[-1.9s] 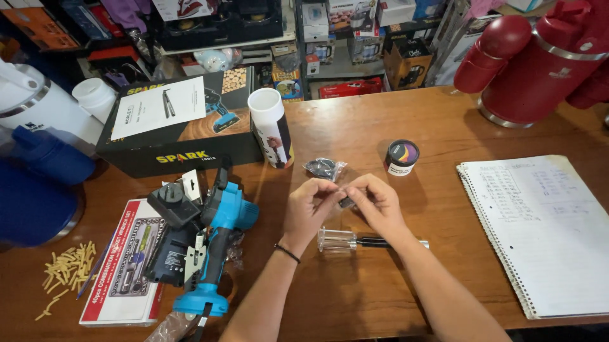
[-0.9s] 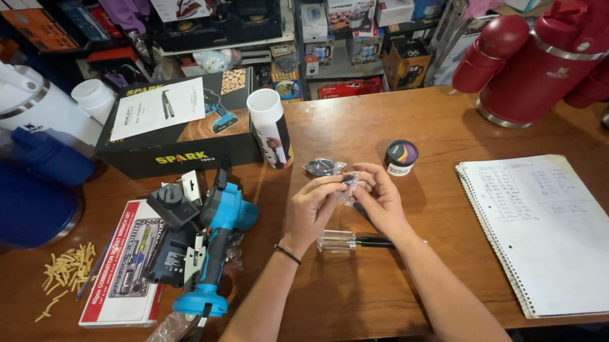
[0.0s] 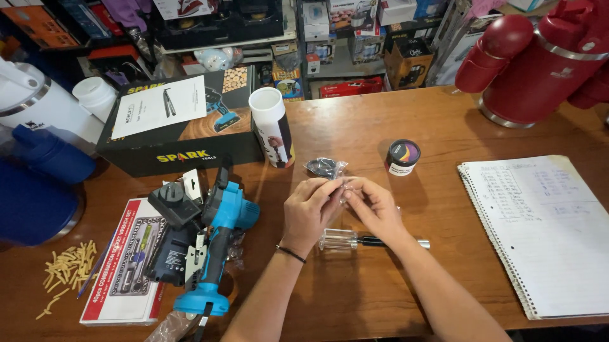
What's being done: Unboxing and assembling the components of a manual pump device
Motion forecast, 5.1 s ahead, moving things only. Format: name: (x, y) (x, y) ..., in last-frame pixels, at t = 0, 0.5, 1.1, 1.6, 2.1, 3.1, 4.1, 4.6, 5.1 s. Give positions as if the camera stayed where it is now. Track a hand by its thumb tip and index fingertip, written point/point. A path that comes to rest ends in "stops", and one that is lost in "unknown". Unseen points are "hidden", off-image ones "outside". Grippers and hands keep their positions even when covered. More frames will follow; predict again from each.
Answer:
right hand: (346, 195)/(341, 193) (344, 195)/(339, 200) (345, 196)/(343, 182) (348, 194)/(346, 191) (350, 192)/(346, 190) (346, 202)/(356, 207) (351, 186)/(347, 187) (347, 192)/(347, 181) (348, 189)/(347, 180)

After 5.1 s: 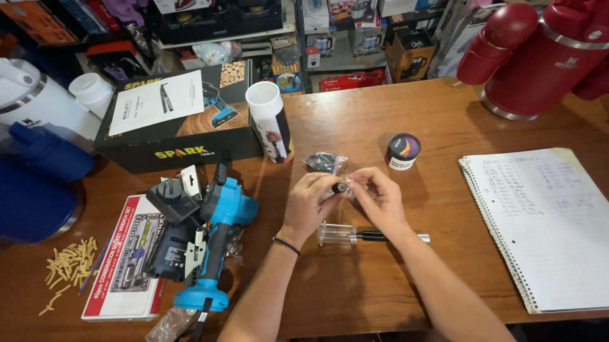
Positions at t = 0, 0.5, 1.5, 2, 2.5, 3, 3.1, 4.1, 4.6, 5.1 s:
clear pourer spout with black stem: (334, 190) (341, 195) (341, 176) (350, 175) (362, 161) (330, 175) (324, 179) (316, 179) (310, 170) (297, 166)
small clear plastic bag: (347, 189) (351, 183) (337, 176) (331, 181) (285, 178) (268, 186) stops
black hand pump with clear head: (366, 236) (366, 236) (366, 236) (366, 236) (366, 236) (366, 236) (366, 236) (356, 239) (359, 231) (355, 197)
left hand: (345, 193)/(341, 180) (352, 198)/(349, 187) (324, 182)/(316, 155) (317, 172)/(320, 181) (293, 175)/(289, 168) (339, 188)/(339, 169) (335, 184)/(337, 171) (326, 181)/(320, 168) (325, 179)/(313, 165) (313, 169)/(306, 163)
right hand: (348, 185)/(347, 176) (357, 180)/(362, 179) (351, 184)/(350, 168) (370, 169)/(365, 159) (391, 160)/(387, 158) (351, 184)/(352, 174) (344, 192)/(343, 179) (336, 264)/(336, 231) (338, 246)/(339, 225) (338, 206)/(336, 177)

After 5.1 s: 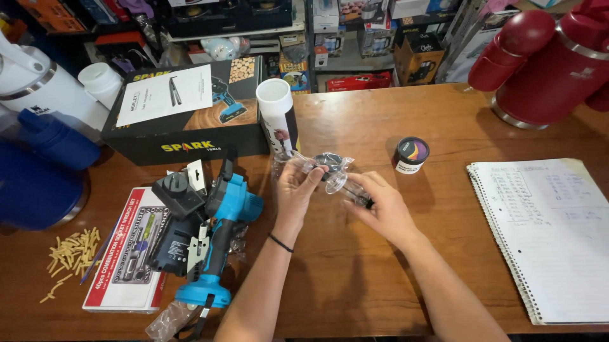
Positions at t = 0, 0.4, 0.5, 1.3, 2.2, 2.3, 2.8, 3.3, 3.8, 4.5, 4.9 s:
clear pourer spout with black stem: (305, 164) (301, 165) (302, 165) (313, 171) (323, 175) (323, 175) (314, 171) (308, 165) (306, 163) (285, 157) (283, 158)
black hand pump with clear head: (364, 199) (364, 200) (363, 200) (364, 200) (364, 202) (365, 201) (361, 196) (355, 184) (352, 187) (341, 187) (340, 185)
left hand: (322, 168)/(315, 162) (325, 170)/(323, 167) (327, 171)/(324, 169) (314, 168)/(334, 163) (333, 176)/(310, 145) (336, 178)/(318, 147) (329, 174)/(306, 152) (288, 159)/(286, 143) (309, 164)/(288, 140) (299, 160)/(289, 142) (295, 158)/(287, 141)
right hand: (345, 206)/(344, 177) (343, 205)/(345, 176) (343, 205)/(344, 177) (341, 203)/(348, 162) (345, 205)/(354, 160) (347, 205)/(355, 158) (350, 208)/(353, 162) (352, 193)/(354, 176) (346, 193)/(349, 178) stops

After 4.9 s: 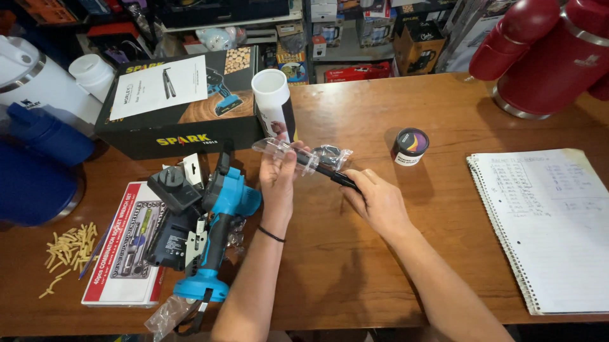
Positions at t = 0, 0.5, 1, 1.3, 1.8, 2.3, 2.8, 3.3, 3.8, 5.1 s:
clear pourer spout with black stem: (280, 150) (302, 156) (305, 155) (287, 152) (260, 149) (261, 151) (244, 150) (293, 167) (290, 167) hidden
black hand pump with clear head: (338, 178) (349, 181) (349, 183) (343, 181) (333, 172) (337, 169) (349, 168) (360, 144) (328, 161) (319, 195)
left hand: (292, 151)/(283, 133) (315, 161)/(306, 139) (305, 158)/(303, 138) (290, 153)/(289, 135) (257, 150)/(258, 136) (245, 154)/(257, 139) (235, 156)/(240, 148) (314, 159)/(306, 169) (310, 157)/(307, 140) (305, 157)/(307, 156)
right hand: (343, 190)/(344, 173) (344, 188)/(345, 172) (343, 190)/(342, 174) (343, 190)/(343, 177) (354, 188)/(357, 175) (364, 186)/(371, 175) (378, 185)/(385, 173) (380, 171)/(375, 173) (347, 189)/(342, 198) (321, 223)/(332, 230)

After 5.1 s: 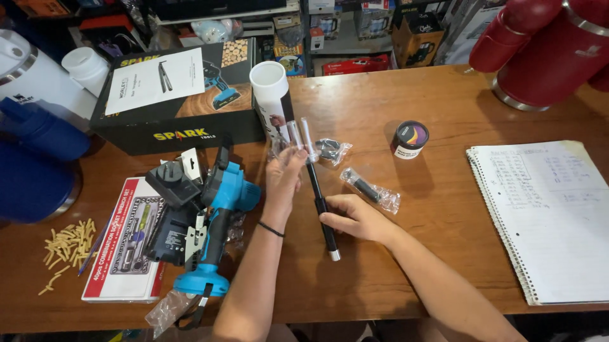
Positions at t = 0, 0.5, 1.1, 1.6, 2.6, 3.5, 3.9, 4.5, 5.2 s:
clear pourer spout with black stem: hidden (305, 158) (305, 165) (309, 171) (320, 185) (286, 159) (286, 161) (290, 160) (316, 162)
black hand pump with clear head: (317, 190) (331, 190) (310, 189) (292, 178) (283, 187) stops
black stopper in plastic wrapper: (369, 190) (369, 190) (362, 185) (357, 182) (346, 169) (346, 157) (348, 161) (352, 160) (358, 163)
left hand: (303, 152)/(305, 151) (327, 164)/(329, 158) (327, 174)/(317, 164) (301, 168)/(284, 168) (352, 177)/(332, 185) (314, 153)/(303, 163) (321, 157)/(304, 167) (325, 158)/(308, 168) (327, 166)/(316, 179)
right hand: (319, 218)/(330, 225) (331, 197)/(333, 205) (344, 185)/(343, 185) (356, 194)/(360, 185) (348, 181)/(345, 164) (375, 154)/(372, 158) (369, 160)/(369, 158) (366, 166)/(368, 151) (374, 158)/(378, 159)

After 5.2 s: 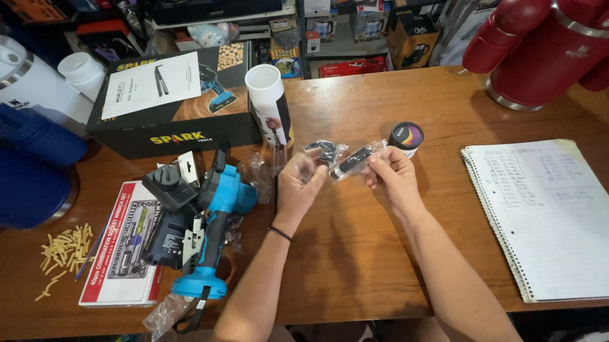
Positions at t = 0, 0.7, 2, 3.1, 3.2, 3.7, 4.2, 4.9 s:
clear pourer spout with black stem: (312, 161) (325, 175) (328, 176) (325, 174) (326, 176) (329, 183) stops
black stopper in plastic wrapper: (354, 161) (348, 163) (342, 184) (343, 189) (344, 190) (338, 199) stops
left hand: (323, 166)/(312, 179) (348, 179)/(339, 185) (344, 175)/(336, 173) (342, 172)/(342, 173) (346, 173)/(343, 173) (344, 176)/(337, 179) (343, 177)/(339, 177) (335, 177)/(337, 173)
right hand: (370, 157)/(374, 158) (348, 176)/(361, 149) (354, 174)/(352, 166) (355, 166)/(349, 172) (354, 170)/(349, 168) (350, 176)/(346, 176) (348, 180)/(345, 181) (344, 179)/(352, 196)

